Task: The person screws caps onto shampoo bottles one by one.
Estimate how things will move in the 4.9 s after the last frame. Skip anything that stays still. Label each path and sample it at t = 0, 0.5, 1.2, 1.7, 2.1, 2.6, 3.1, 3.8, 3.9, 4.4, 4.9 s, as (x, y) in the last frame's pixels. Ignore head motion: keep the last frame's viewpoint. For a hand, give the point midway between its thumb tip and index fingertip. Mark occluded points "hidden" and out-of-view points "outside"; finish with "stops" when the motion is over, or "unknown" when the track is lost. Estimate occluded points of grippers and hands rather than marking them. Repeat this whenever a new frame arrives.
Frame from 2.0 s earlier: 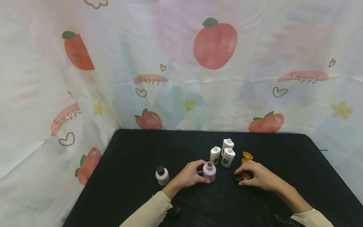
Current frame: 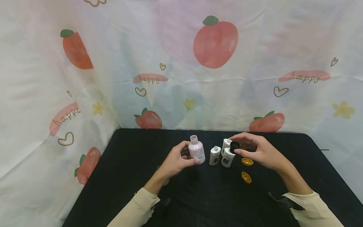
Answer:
black bottle cap: (234, 146) (225, 140) (220, 134) (217, 131) (210, 129) (205, 131) stops
right hand: (240, 146) (231, 140) (225, 135) (223, 133) (218, 130) (213, 131) (212, 133) (212, 133) (212, 133) (210, 133) (206, 135)

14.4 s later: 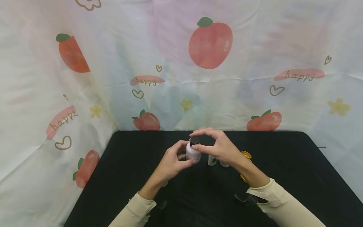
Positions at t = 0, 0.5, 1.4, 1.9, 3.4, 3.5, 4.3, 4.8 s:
pale pink shampoo bottle: (193, 153) (189, 156) (183, 162) (179, 165) (176, 175) (176, 175) stops
black bottle cap: (195, 141) (192, 146) (183, 155) (179, 159) (176, 168) stops
left hand: (201, 152) (197, 155) (191, 159) (186, 163) (182, 171) stops
right hand: (199, 141) (197, 146) (188, 155) (185, 159) (181, 167) stops

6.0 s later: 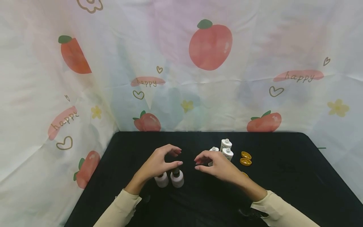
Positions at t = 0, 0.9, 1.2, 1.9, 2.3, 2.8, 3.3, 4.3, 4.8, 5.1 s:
left hand: (188, 157) (206, 151) (211, 151) (216, 152) (218, 154) (220, 154) (221, 156) (220, 160) stops
right hand: (202, 165) (234, 168) (239, 168) (247, 173) (247, 176) (248, 178) (248, 179) (248, 177) (248, 176) (248, 174)

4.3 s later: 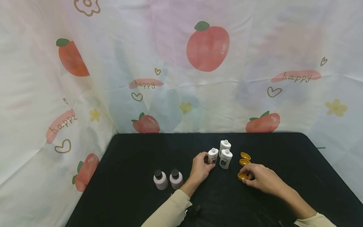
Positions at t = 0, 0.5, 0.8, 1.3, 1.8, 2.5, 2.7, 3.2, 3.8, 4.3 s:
white shampoo bottle: (213, 157) (213, 157) (212, 155) (210, 152) (210, 147) (203, 140) (200, 139) (196, 141) (198, 148) (199, 148)
gold oval bottle cap: (243, 177) (244, 176) (244, 174) (246, 165) (244, 156) (236, 144) (234, 141) (225, 134) (211, 129) (201, 132)
left hand: (219, 161) (219, 162) (219, 160) (218, 156) (219, 152) (211, 144) (208, 144) (204, 146) (206, 153) (207, 152)
right hand: (247, 178) (247, 177) (248, 174) (249, 164) (248, 156) (240, 144) (239, 141) (229, 134) (217, 131) (208, 132)

